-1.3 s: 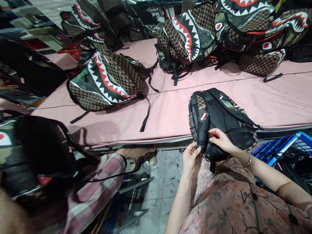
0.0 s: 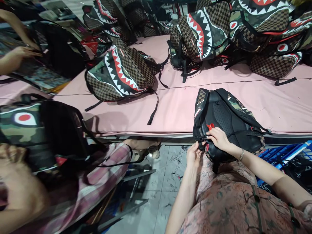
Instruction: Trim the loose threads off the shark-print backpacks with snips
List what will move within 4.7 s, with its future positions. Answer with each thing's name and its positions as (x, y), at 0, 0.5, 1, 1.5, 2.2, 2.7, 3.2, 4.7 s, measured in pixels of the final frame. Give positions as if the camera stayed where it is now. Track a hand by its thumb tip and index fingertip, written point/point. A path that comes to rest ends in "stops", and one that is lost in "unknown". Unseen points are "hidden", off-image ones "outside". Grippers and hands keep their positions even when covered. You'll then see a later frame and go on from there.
red-handled thread snips: (209, 131) (208, 132) (208, 131) (208, 133) (206, 139) (206, 140) (217, 136) (205, 135)
left hand: (199, 142)/(200, 142) (200, 142)/(202, 141) (200, 142)/(201, 141) (202, 142)/(202, 141) (202, 144)/(194, 137) (204, 143)/(197, 136) (202, 143)/(196, 137) (203, 145)/(195, 138)
right hand: (207, 137)/(207, 136) (205, 139)/(203, 138) (207, 138)/(206, 137) (205, 135)/(204, 133) (198, 132)/(200, 132) (203, 139)/(203, 141) (215, 137)/(214, 136) (197, 137)/(201, 138)

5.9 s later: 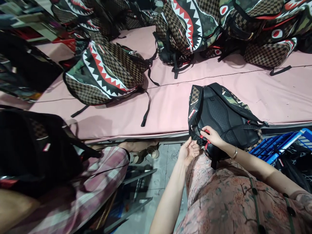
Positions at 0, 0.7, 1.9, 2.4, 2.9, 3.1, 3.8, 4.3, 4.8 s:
shark-print backpack with black padded back: (222, 120) (222, 118) (218, 128) (215, 128) stops
red-handled thread snips: (205, 135) (210, 134) (205, 139) (202, 123) (208, 128) (208, 130) (207, 128) (205, 126) (204, 124)
left hand: (193, 137)/(196, 144) (199, 141)/(195, 144) (195, 133)/(195, 130) (196, 132)/(195, 128) (192, 131)/(191, 126) stops
right hand: (202, 132)/(202, 133) (209, 138)/(208, 139) (199, 131)/(202, 134) (196, 125)/(198, 124) (204, 118)/(205, 122) (205, 129)/(206, 131) (203, 129)/(204, 130) (201, 127)/(202, 128) (199, 126)/(201, 126)

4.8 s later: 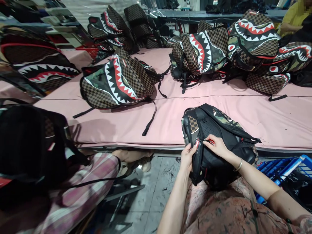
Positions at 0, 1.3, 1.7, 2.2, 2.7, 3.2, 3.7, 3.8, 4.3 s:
shark-print backpack with black padded back: (218, 144) (213, 146) (211, 146) (210, 146) (210, 146) (210, 146) (212, 145) (213, 146) (215, 146)
red-handled thread snips: (209, 141) (201, 126) (196, 127) (194, 128) (195, 126) (191, 131) (202, 132) (208, 133) (213, 135)
left hand: (198, 147)/(197, 142) (191, 150)/(190, 138) (190, 150)/(190, 139) (193, 154)/(190, 138) (193, 153)/(191, 137) (195, 153)/(192, 137) (201, 150)/(196, 136) (202, 151)/(197, 137) (205, 149)/(200, 137)
right hand: (205, 143)/(206, 143) (203, 134)/(201, 132) (199, 135)/(197, 134) (197, 136)/(196, 135) (198, 134)/(196, 134) (195, 139)/(194, 140) (204, 141)/(202, 141) (208, 141)/(205, 140) (212, 144)/(210, 142)

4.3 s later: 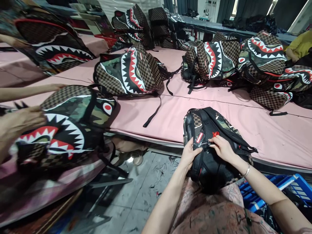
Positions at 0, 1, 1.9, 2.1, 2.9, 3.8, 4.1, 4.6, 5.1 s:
red-handled thread snips: (214, 137) (219, 138) (212, 140) (214, 137) (201, 150) (200, 152) (200, 152) (205, 142) (204, 135)
left hand: (204, 148)/(201, 137) (211, 147)/(206, 136) (207, 147)/(199, 137) (200, 146)/(194, 139) (191, 137)/(190, 138) (183, 136)/(183, 129) (194, 138)/(192, 140) (186, 143)/(183, 138) (196, 151)/(194, 143)
right hand: (211, 145)/(209, 143) (214, 145)/(211, 141) (211, 141)/(210, 140) (209, 137)/(209, 136) (195, 144)/(200, 146) (195, 146)/(199, 146) (195, 145)/(199, 146) (203, 137)/(203, 138) (204, 139)/(204, 138)

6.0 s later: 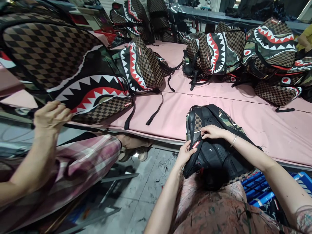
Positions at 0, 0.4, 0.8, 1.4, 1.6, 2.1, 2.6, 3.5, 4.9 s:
shark-print backpack with black padded back: (218, 145) (218, 146) (218, 143) (218, 142) (210, 144) (210, 144) (212, 141) stops
red-handled thread snips: (203, 134) (204, 136) (266, 143) (254, 168) (233, 183) (231, 184) (229, 172) (239, 163) (227, 147)
left hand: (198, 149)/(196, 140) (197, 148)/(196, 141) (208, 173)/(209, 162) (192, 172)/(206, 161) (196, 153)/(201, 151) (211, 139)/(211, 143) (222, 172)/(219, 154) (218, 165)/(215, 168) (222, 161)/(216, 152)
right hand: (202, 139)/(203, 137) (203, 139)/(203, 138) (255, 135)/(258, 137) (245, 164)/(242, 158) (224, 180)/(221, 175) (222, 184)/(221, 177) (220, 173)/(225, 170) (235, 172)/(233, 168) (222, 146)/(223, 147)

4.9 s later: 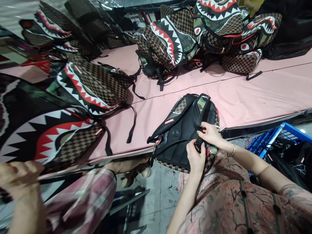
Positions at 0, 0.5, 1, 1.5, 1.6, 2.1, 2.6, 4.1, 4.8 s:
red-handled thread snips: (203, 131) (208, 130) (206, 132) (206, 133) (205, 133) (206, 137) (206, 139) (209, 145) (209, 150)
left hand: (203, 145)/(196, 140) (197, 146)/(197, 144) (197, 146)/(197, 144) (197, 147)/(198, 144) (197, 147)/(198, 144) (198, 146)/(198, 144) (198, 147)/(197, 144) (197, 146)/(195, 143) (193, 146)/(196, 146)
right hand: (198, 133)/(200, 133) (207, 137)/(206, 134) (206, 140)/(204, 137) (206, 140)/(205, 139) (205, 141)/(203, 139) (205, 141)/(203, 136) (206, 133)/(208, 137) (206, 145)/(207, 145) (204, 146)/(207, 148)

